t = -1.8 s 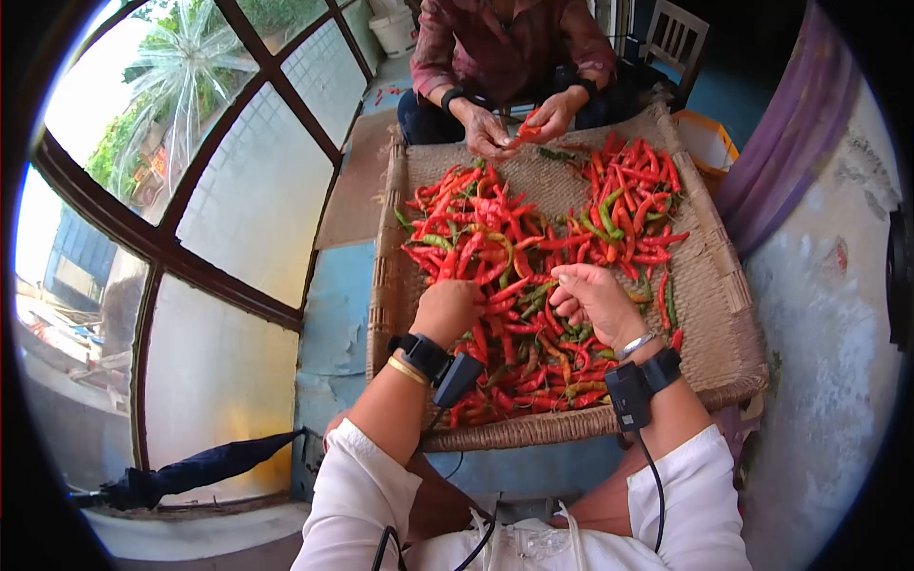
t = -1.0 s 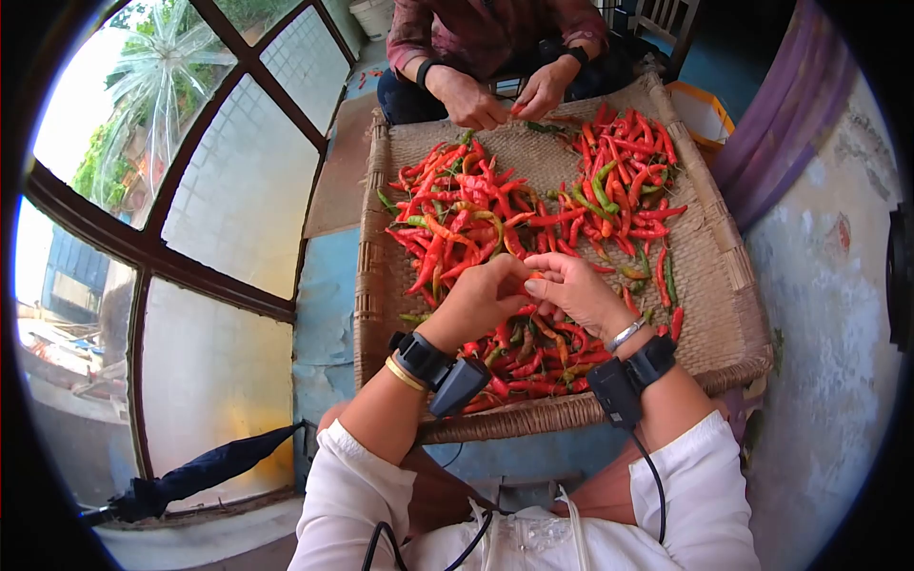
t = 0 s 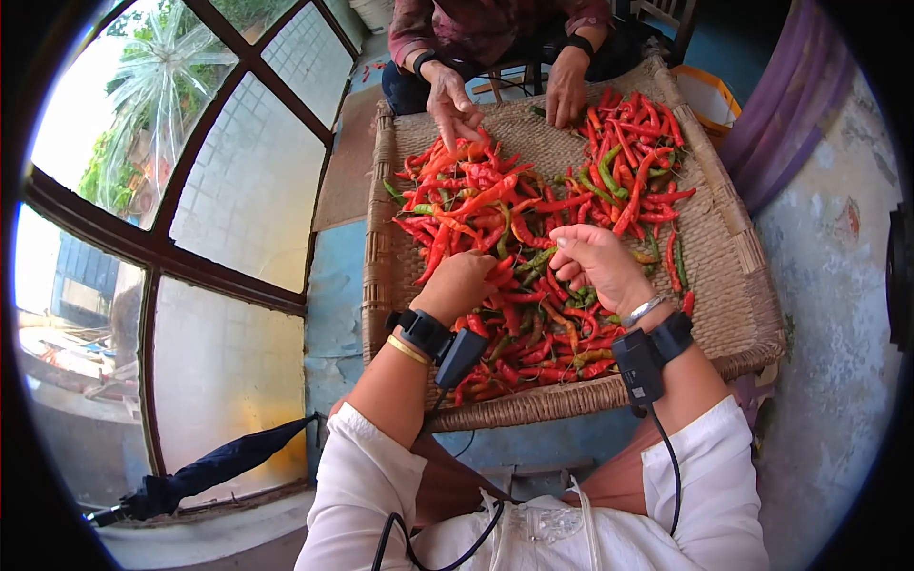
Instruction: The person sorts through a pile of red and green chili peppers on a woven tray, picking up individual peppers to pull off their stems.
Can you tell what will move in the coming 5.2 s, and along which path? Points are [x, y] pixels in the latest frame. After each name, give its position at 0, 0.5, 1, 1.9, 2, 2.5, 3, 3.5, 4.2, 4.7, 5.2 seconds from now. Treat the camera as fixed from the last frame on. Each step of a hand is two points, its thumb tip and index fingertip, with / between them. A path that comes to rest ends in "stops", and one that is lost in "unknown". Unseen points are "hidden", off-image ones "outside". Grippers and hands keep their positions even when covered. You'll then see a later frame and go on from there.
plump red chili pepper: [497, 268] [534, 261] [566, 222] [562, 207] [562, 207] [562, 207] [562, 207] hidden hidden hidden hidden
curved red chili pepper: hidden hidden hidden [531, 271] [550, 241] hidden hidden hidden hidden hidden hidden
orange chili pepper: hidden hidden hidden hidden hidden hidden [543, 288] [587, 197] [599, 200] stops
slender red chili pepper: hidden hidden hidden hidden hidden hidden hidden hidden [534, 284] [601, 169] [610, 172]
left hand: [488, 287]/[489, 267] [533, 291]/[517, 279] [516, 281]/[510, 271] [532, 290]/[525, 283] [516, 284]/[511, 277] [489, 296]/[495, 294] [527, 275]/[535, 270] [517, 293]/[520, 280] [526, 294]/[523, 287] [503, 316]/[509, 308] [513, 301]/[513, 291]
right hand: [561, 239]/[553, 235] [531, 278]/[534, 266] [605, 196]/[603, 205] [545, 259]/[544, 261] [577, 217]/[573, 223] [570, 228]/[560, 232] [546, 257]/[536, 256] [609, 194]/[608, 182] [534, 285]/[531, 277] [613, 193]/[614, 178] [541, 263]/[535, 253]

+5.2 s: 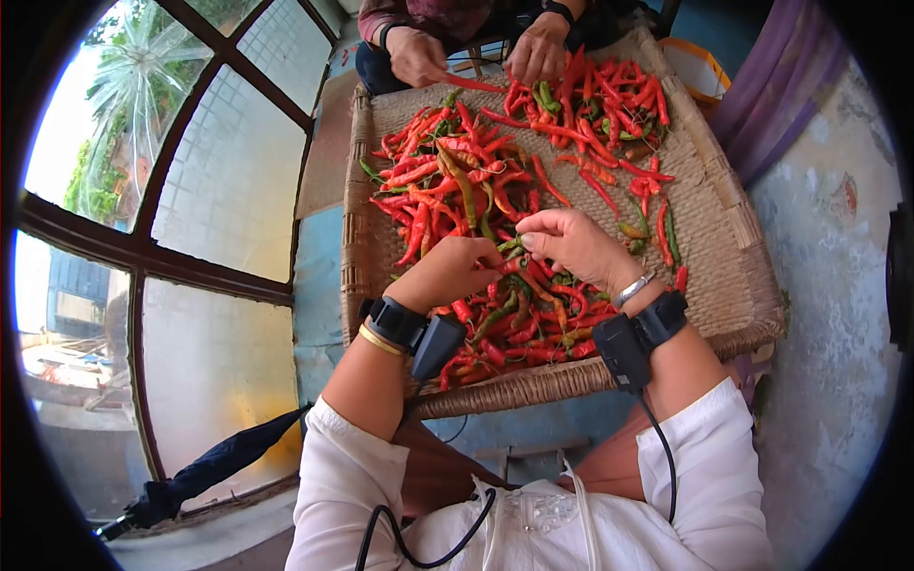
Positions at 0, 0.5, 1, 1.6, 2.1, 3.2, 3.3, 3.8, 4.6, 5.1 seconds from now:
curved red chili pepper: hidden hidden [500, 249] [539, 223] hidden hidden hidden hidden hidden hidden
thick red chili pepper: hidden hidden hidden hidden hidden [538, 225] [548, 203] [599, 187] hidden hidden
left hand: [496, 280]/[495, 269] [479, 262]/[484, 243] [488, 254]/[492, 241] [499, 265]/[497, 258] [498, 290]/[470, 282] [513, 259]/[514, 252] [496, 265]/[494, 256] [463, 293]/[461, 281] [470, 262]/[477, 248] [485, 254]/[491, 238]
right hand: [523, 238]/[517, 228] [595, 166]/[585, 166] [526, 234]/[525, 225] [560, 191]/[559, 195] [563, 194]/[551, 194] [534, 220]/[532, 226] [567, 186]/[558, 190] [533, 227]/[525, 225] [606, 160]/[597, 163] [519, 248]/[516, 236]

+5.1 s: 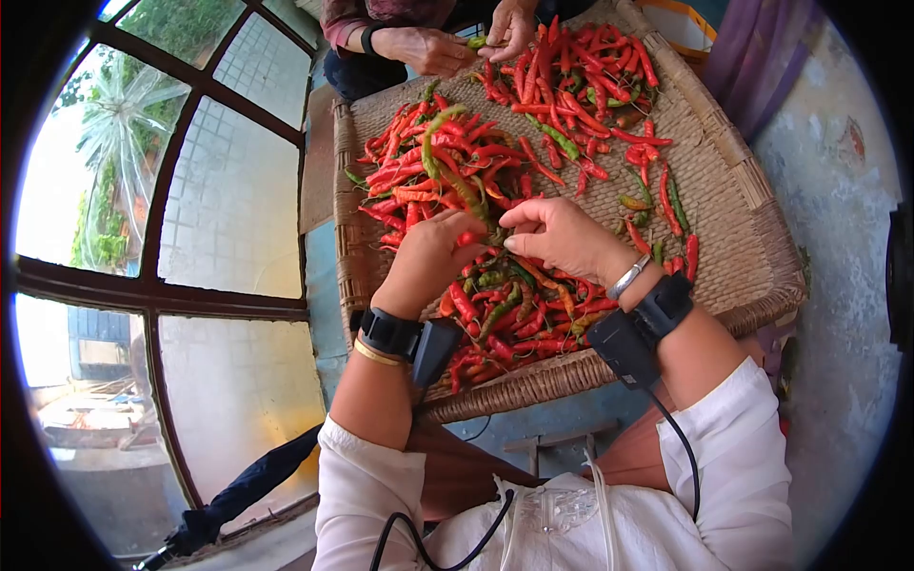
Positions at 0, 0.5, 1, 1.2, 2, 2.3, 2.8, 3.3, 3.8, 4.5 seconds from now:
long red chili pepper: hidden hidden hidden hidden [515, 170] [546, 152] [546, 152] [546, 152] [546, 152] hidden
bright red chili pepper: hidden hidden hidden hidden hidden [471, 242] [525, 260] [510, 223] hidden hidden
thick curved green chili pepper: hidden [417, 171] [417, 171] [417, 171] [417, 171] [417, 171] [417, 171] [417, 171] [433, 175] [518, 182]
left hand: [476, 250]/[480, 232] [514, 258]/[505, 212] [459, 311]/[470, 300] [456, 315]/[469, 303] [473, 245]/[464, 232] [474, 252]/[459, 237] [513, 283]/[513, 271] [474, 236]/[477, 230] [426, 199]/[419, 170] [486, 226]/[487, 209]
right hand: [510, 240]/[506, 227] [506, 240]/[508, 245] [573, 154]/[565, 161] [549, 174]/[540, 177] [565, 157]/[560, 161] [537, 185]/[530, 180] [513, 225]/[514, 208] [530, 218]/[529, 223] [535, 189]/[527, 184] [533, 183]/[527, 181]

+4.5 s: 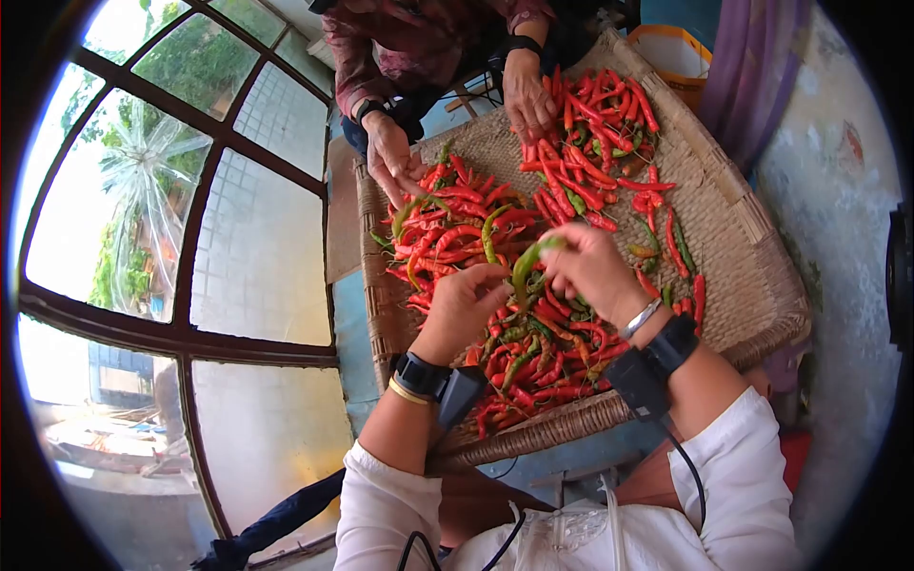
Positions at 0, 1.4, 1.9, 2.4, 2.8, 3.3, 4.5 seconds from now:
thin curved green chili pepper: [488, 228] [541, 204] [580, 206] stops
left hand: [503, 291]/[504, 275] [485, 276]/[486, 259] [481, 275]/[479, 261] [505, 295]/[507, 287] [480, 274]/[480, 283] [510, 281]/[513, 258] [522, 292]/[518, 284]
right hand: [543, 253]/[538, 248] [579, 202]/[571, 198] [561, 236]/[553, 238] [561, 229]/[560, 238] [591, 202]/[584, 205] [524, 284]/[524, 279] [535, 264]/[536, 275]

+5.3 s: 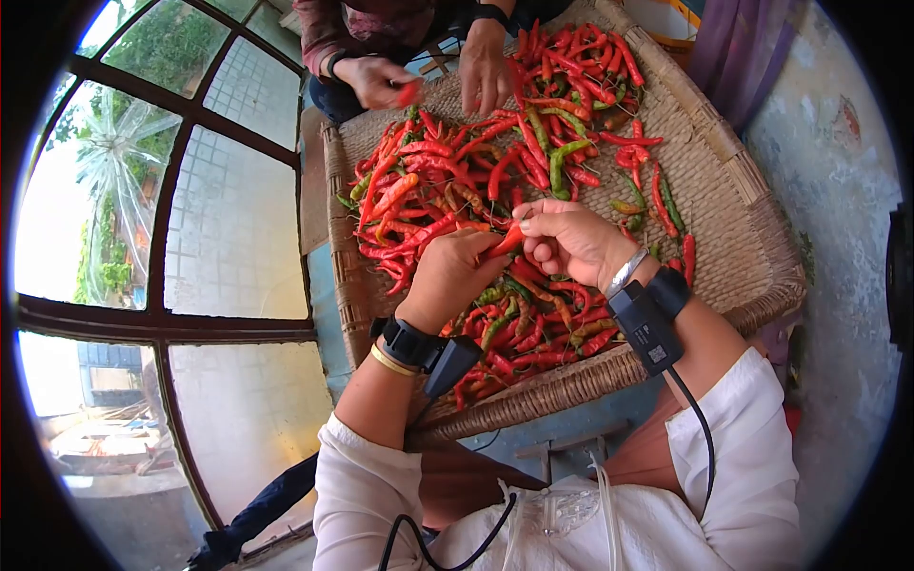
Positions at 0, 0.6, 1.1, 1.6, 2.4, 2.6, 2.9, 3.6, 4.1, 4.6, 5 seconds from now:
red chili pepper: [507, 240] [508, 235] [540, 133] hidden hidden hidden hidden hidden hidden hidden hidden
light green chili pepper: hidden hidden hidden [504, 248] [513, 232] [519, 225] [558, 157] hidden hidden hidden hidden
left hand: [503, 259]/[500, 244] [493, 250]/[497, 243] [475, 262]/[472, 247] [483, 255]/[474, 249] [510, 275]/[511, 253] [503, 272]/[505, 259] [498, 264]/[497, 264] [484, 259]/[485, 246] [489, 263]/[490, 247] [503, 254]/[502, 253] [501, 248]/[505, 249]
right hand: [524, 221]/[519, 219] [515, 206]/[513, 214] [569, 142]/[559, 150] [521, 214]/[516, 201] [517, 212]/[518, 228] [529, 192]/[526, 209] [561, 159]/[550, 171] [572, 158]/[563, 163] [521, 214]/[520, 209] [513, 237]/[497, 231] [504, 229]/[498, 230]

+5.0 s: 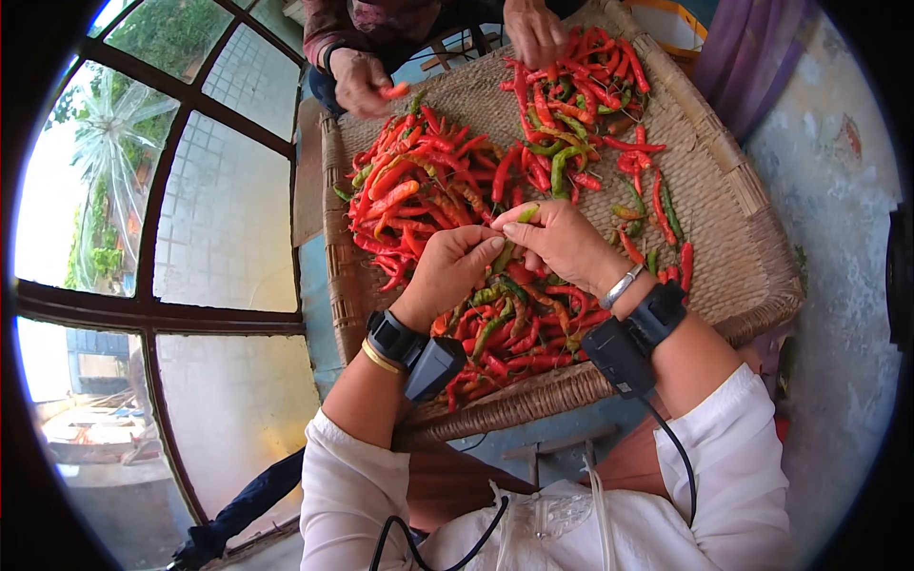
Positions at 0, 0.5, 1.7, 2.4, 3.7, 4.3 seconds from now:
slender orange-red chili pepper: hidden hidden hidden hidden [525, 156] [549, 166]
left hand: [501, 248]/[505, 249] [528, 280]/[532, 269] [488, 280]/[487, 267] [471, 244]/[471, 236] [496, 285]/[495, 273] [531, 317]/[554, 308]
right hand: [505, 229]/[499, 230] [532, 188]/[519, 196] [514, 216]/[509, 217] [572, 148]/[559, 147] [576, 142]/[568, 140] [526, 199]/[522, 204]

